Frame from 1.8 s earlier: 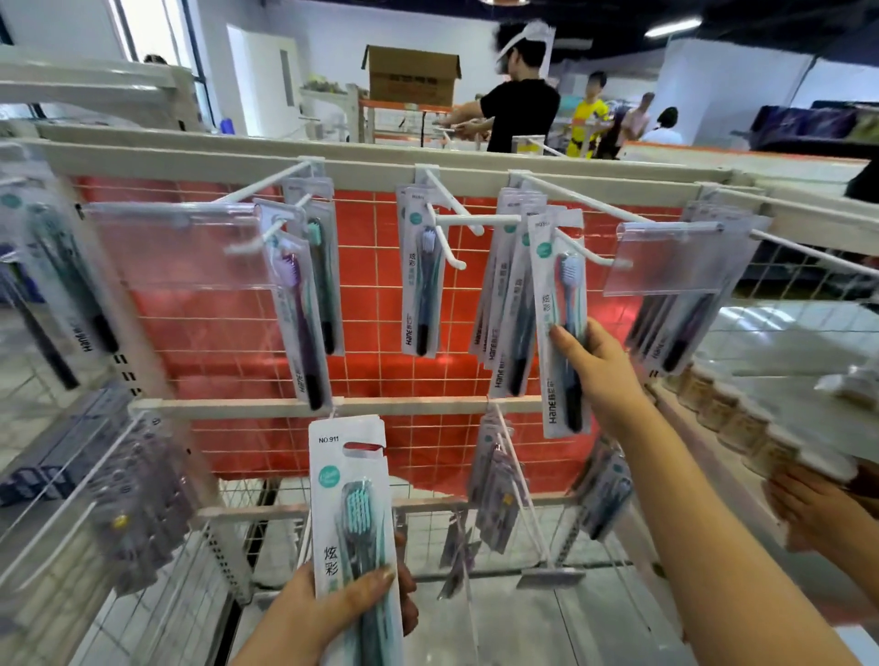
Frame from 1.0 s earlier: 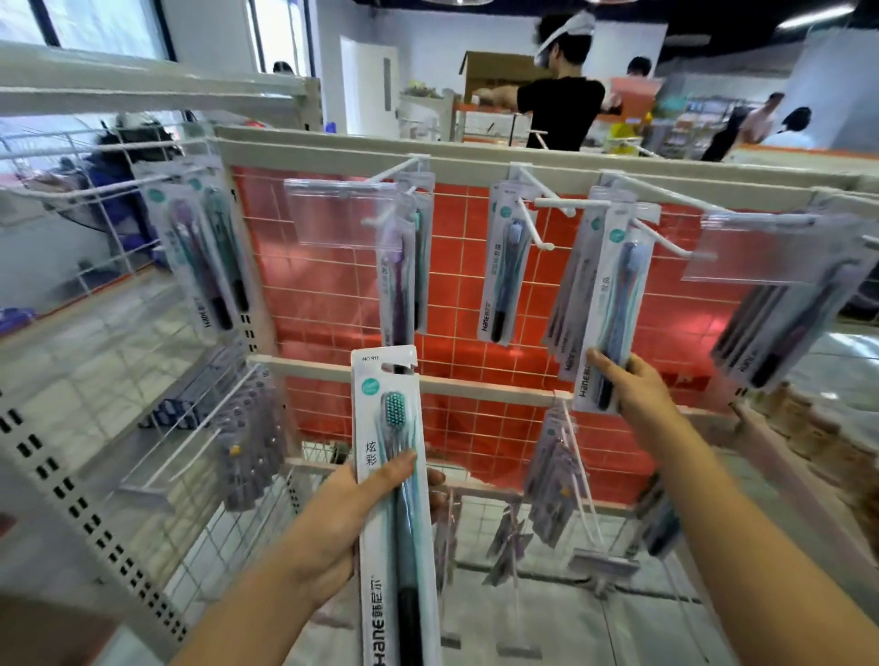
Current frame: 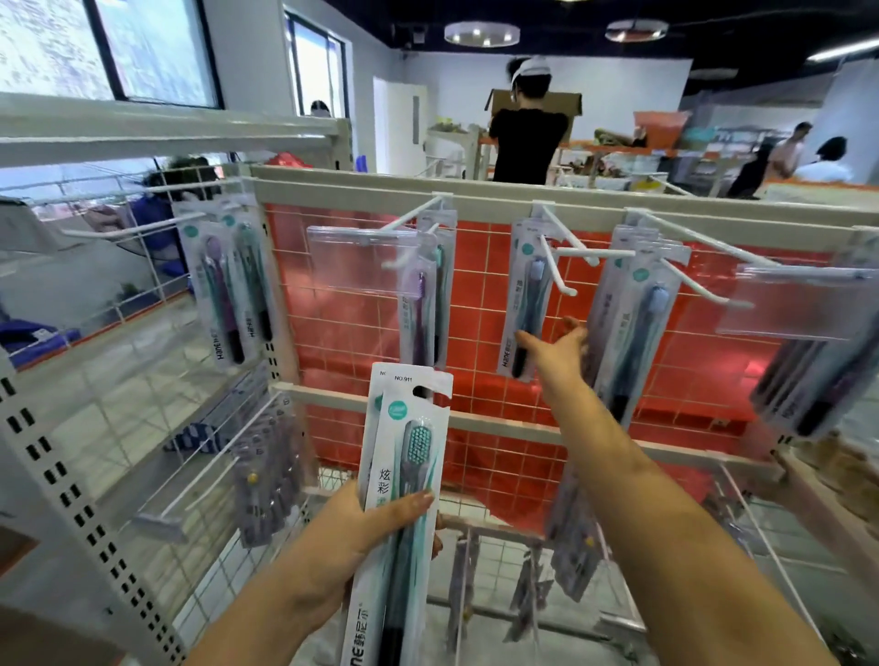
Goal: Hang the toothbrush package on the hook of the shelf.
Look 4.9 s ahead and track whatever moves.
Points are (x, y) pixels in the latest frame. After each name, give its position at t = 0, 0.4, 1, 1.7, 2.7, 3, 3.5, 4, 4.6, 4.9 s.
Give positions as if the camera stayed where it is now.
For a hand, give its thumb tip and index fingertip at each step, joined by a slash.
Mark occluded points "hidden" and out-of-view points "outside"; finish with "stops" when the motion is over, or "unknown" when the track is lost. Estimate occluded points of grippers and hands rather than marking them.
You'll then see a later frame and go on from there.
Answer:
blue toothbrush package: (529, 302) (526, 300) (526, 321) (527, 376) (567, 440) (636, 482) (678, 422) (685, 403) (709, 446) (671, 429)
blue toothbrush package: hidden hidden (492, 302) (473, 345) (452, 465) (567, 503) (634, 390) (661, 356) stops
green toothbrush package: (400, 533) (369, 512) (384, 522) (370, 546) (387, 582) (402, 587) (426, 577) (431, 565) (455, 566) (457, 565)
green toothbrush package: (371, 467) hidden hidden (348, 478) (360, 529) hidden hidden hidden hidden hidden
left hand: (446, 509)/(435, 485) (403, 517)/(408, 488) (412, 493)/(429, 491) (399, 569)/(422, 507) (424, 640)/(451, 559) (441, 652)/(463, 572) (454, 632)/(475, 558) (451, 645)/(482, 559) (481, 634)/(500, 546) (492, 625)/(500, 541)
right hand: (516, 332)/(562, 318) (504, 303)/(519, 287) (503, 314)/(512, 294) (501, 364)/(505, 341) (528, 450)/(534, 409) (595, 475)/(597, 441) (636, 406)/(636, 386) (656, 377)/(653, 364) (661, 436)/(666, 419) (630, 434)/(635, 417)

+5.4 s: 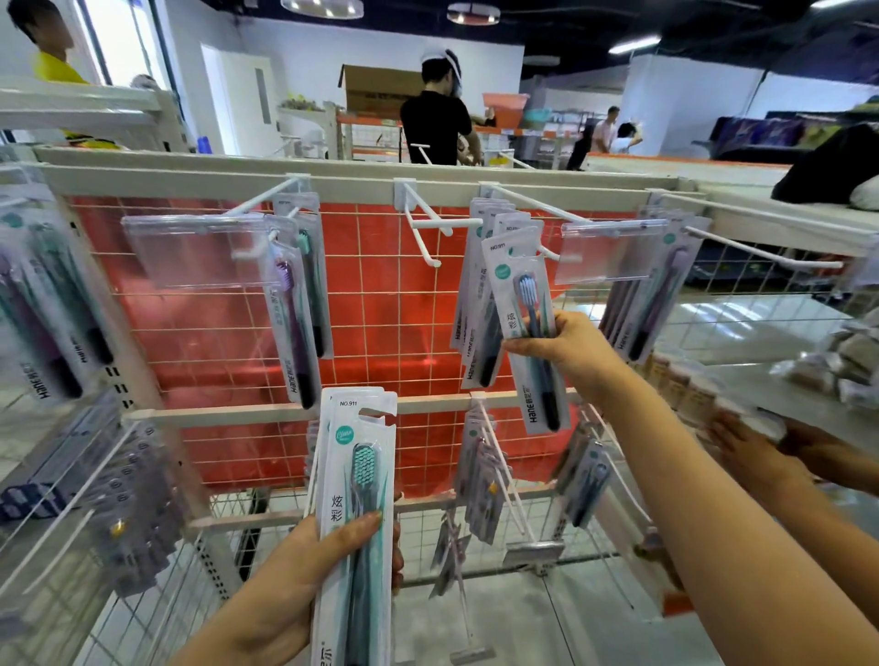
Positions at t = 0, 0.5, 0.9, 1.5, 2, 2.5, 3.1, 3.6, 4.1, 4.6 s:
blue toothbrush package: (530, 332) (526, 326) (525, 328) (509, 315) (510, 309) (504, 315) (508, 305) stops
green toothbrush package: (357, 541) (358, 545) (341, 553) (286, 560) (253, 592) (201, 621) (198, 538) (196, 494) (195, 514) (175, 494)
green toothbrush package: hidden hidden hidden hidden hidden hidden (145, 507) (150, 457) (155, 450) (219, 409)
purple toothbrush package: (293, 313) (293, 313) (293, 313) (293, 313) (293, 313) (293, 313) (293, 313) (293, 319) (286, 346) (276, 367)
left hand: (398, 573)/(404, 511) (396, 537)/(406, 523) (384, 540)/(387, 532) (329, 607)/(340, 528) (282, 563)/(292, 528) (226, 558)/(219, 508) (228, 482)/(214, 449) (223, 426)/(215, 409) (201, 449)/(221, 426) (185, 439)/(205, 423)
right hand: (505, 345)/(507, 336) (501, 335)/(503, 332) (499, 328)/(502, 320) (485, 310)/(488, 305) (484, 328)/(487, 327) (465, 417)/(462, 407) (383, 453)/(378, 444) (269, 342)/(290, 315) (255, 359)/(255, 351) (247, 392)/(244, 381)

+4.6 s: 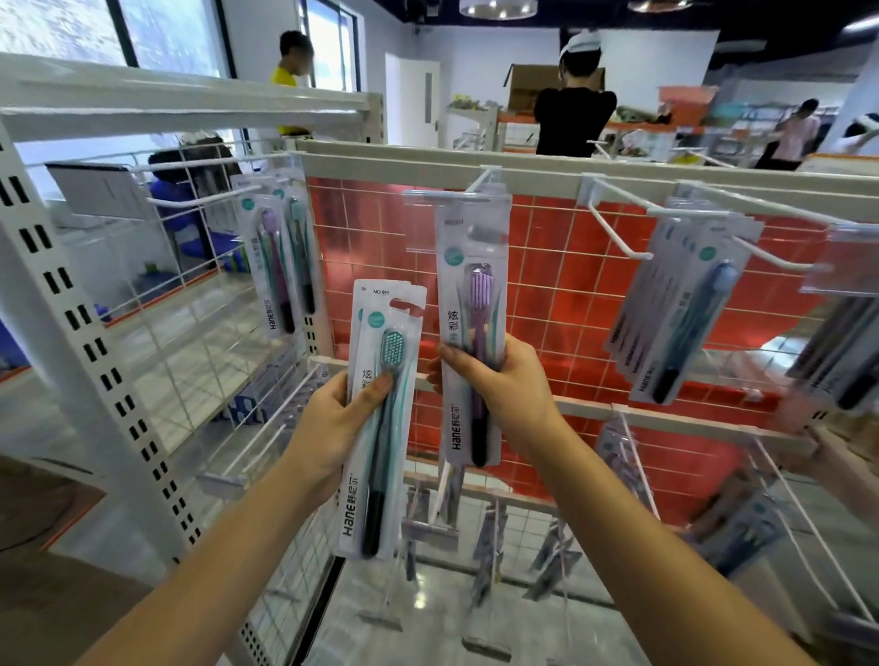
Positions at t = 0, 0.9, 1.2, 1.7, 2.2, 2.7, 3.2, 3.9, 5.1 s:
green toothbrush package: (379, 420) (449, 314) (453, 306) (458, 296) (464, 290) (473, 285) (472, 282) (399, 289) (476, 276)
green toothbrush package: (413, 361) (471, 332) (475, 316) (475, 301) (488, 299) (499, 297) (493, 292) (480, 269) hidden
purple toothbrush package: (472, 332) (583, 445) (580, 441) (586, 437) (586, 448) (596, 447) (594, 443) (570, 445) (575, 453)
left hand: (399, 377)/(400, 370) (445, 269)/(455, 286) (455, 267)/(456, 278) (461, 250)/(460, 256) (472, 242)/(466, 261) (465, 244)/(473, 253) (455, 247)/(467, 255) (381, 250)/(377, 257) (467, 233)/(468, 242)
right hand: (443, 350)/(445, 339) (550, 442)/(549, 426) (546, 440)/(541, 428) (552, 441)/(553, 429) (554, 450)/(551, 439) (566, 447)/(564, 438) (564, 444)/(560, 436) (539, 444)/(537, 436) (547, 448)/(541, 443)

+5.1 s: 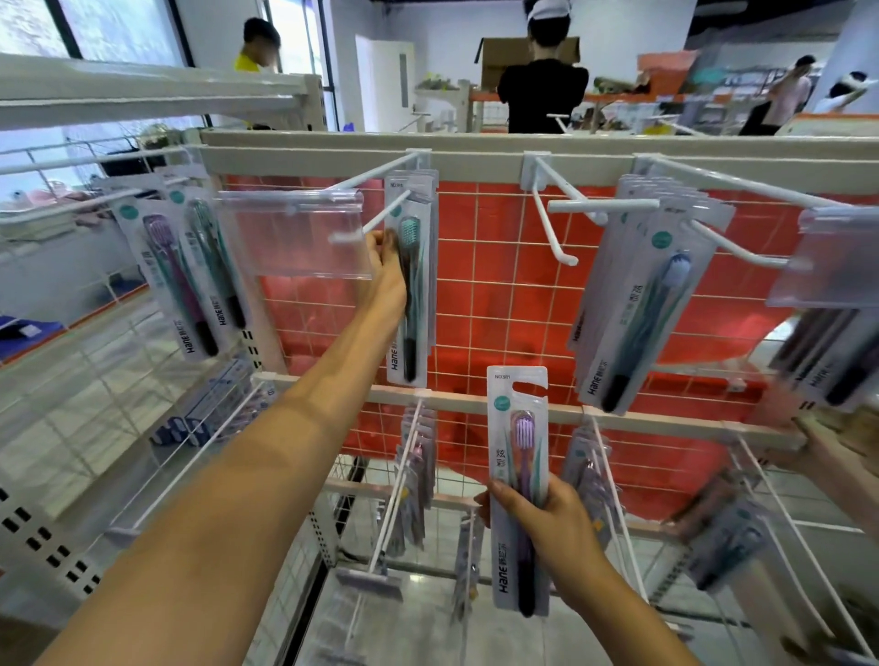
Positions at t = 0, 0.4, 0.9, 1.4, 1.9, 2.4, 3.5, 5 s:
purple toothbrush package: (519, 490) (506, 498) (358, 519) (208, 443) (202, 418) (221, 375) (155, 385) (438, 499)
purple toothbrush package: (172, 280) (172, 280) (172, 280) (172, 280) (172, 280) (171, 270) (65, 328) (287, 460)
left hand: (390, 231)/(398, 241) (347, 294)/(350, 302) (141, 379)/(165, 383) (107, 345)/(122, 345) (167, 321)/(164, 321) (182, 279)/(143, 271) (80, 317)/(68, 297) (318, 444)/(330, 438)
right hand: (491, 481)/(486, 474) (480, 471)/(471, 467) (344, 478)/(331, 473) (204, 426)/(207, 425) (207, 425)/(209, 409) (224, 382)/(223, 367) (169, 396)/(162, 375) (422, 473)/(410, 468)

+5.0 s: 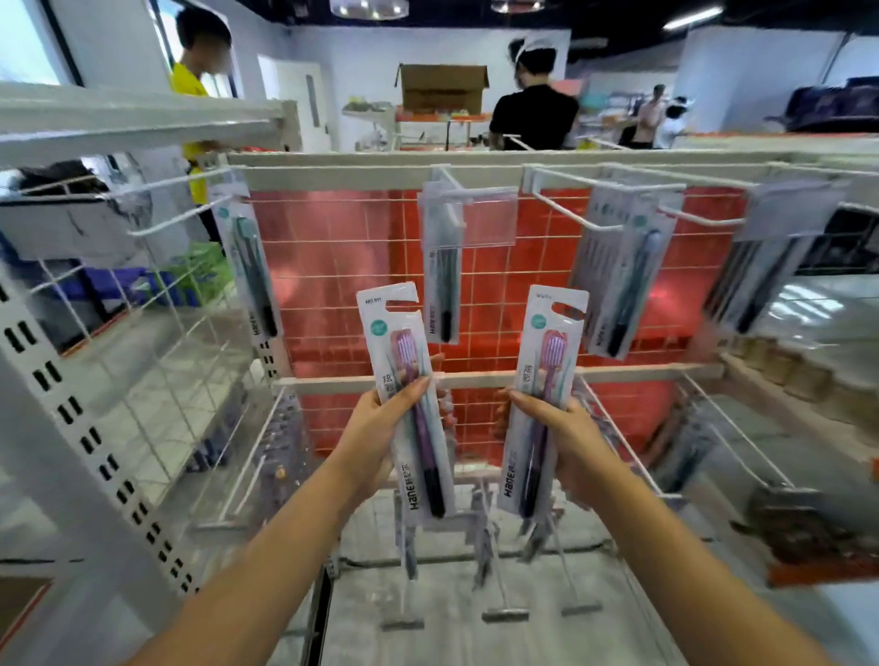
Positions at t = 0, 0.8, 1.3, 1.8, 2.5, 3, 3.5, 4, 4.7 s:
purple toothbrush package: (543, 402) (684, 447) (614, 394) (572, 317) (559, 273) (547, 263) (552, 265) hidden hidden
purple toothbrush package: (409, 405) (602, 469) (527, 425) (506, 417) (500, 374) (509, 350) (519, 261) (522, 273) (533, 266)
left hand: (436, 387)/(442, 382) (604, 427)/(627, 440) (543, 388)/(550, 396) (518, 388)/(526, 401) (508, 350)/(513, 358) (522, 325)/(517, 321) (531, 250)/(532, 247) (535, 259)/(529, 257) (548, 251)/(547, 255)
right hand: (511, 399)/(506, 394) (631, 433)/(619, 426) (567, 384)/(559, 385) (535, 319)/(532, 321) (528, 269)/(520, 276) (515, 255)/(513, 265) (526, 358)/(522, 356) (538, 383)/(533, 380) (553, 414)/(542, 409)

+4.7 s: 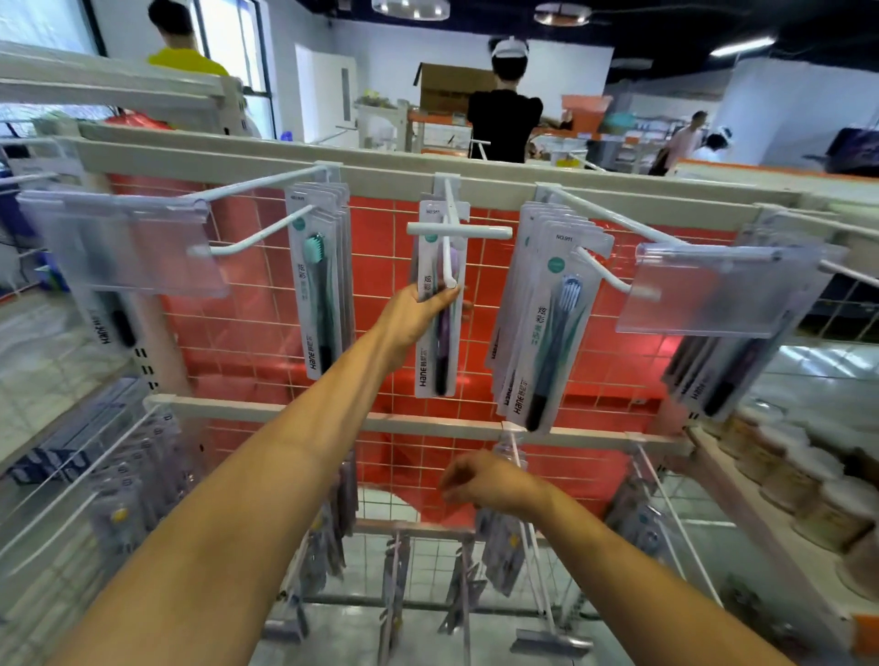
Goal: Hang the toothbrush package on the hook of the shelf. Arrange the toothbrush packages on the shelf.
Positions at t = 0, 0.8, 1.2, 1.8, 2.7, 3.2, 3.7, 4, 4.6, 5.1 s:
purple toothbrush package: (439, 302) (422, 307) stops
green toothbrush package: (96, 275) (96, 275) (96, 275) (96, 275) (96, 275) (96, 275) (93, 251) (68, 260) outside outside
left hand: (460, 286)/(464, 290) (301, 499)/(297, 482) (105, 455)/(114, 431) outside (77, 416)/(82, 410) (82, 314)/(68, 300) (69, 252)/(91, 254) (41, 254)/(69, 254) outside outside
right hand: (443, 495)/(436, 483) (402, 476)/(396, 482) (223, 454)/(231, 429) (135, 528)/(171, 499) (176, 432)/(192, 419) (128, 316)/(152, 307) (122, 299)/(125, 286) (109, 290)/(105, 293) (33, 334)/(31, 342) (27, 403)/(33, 409)

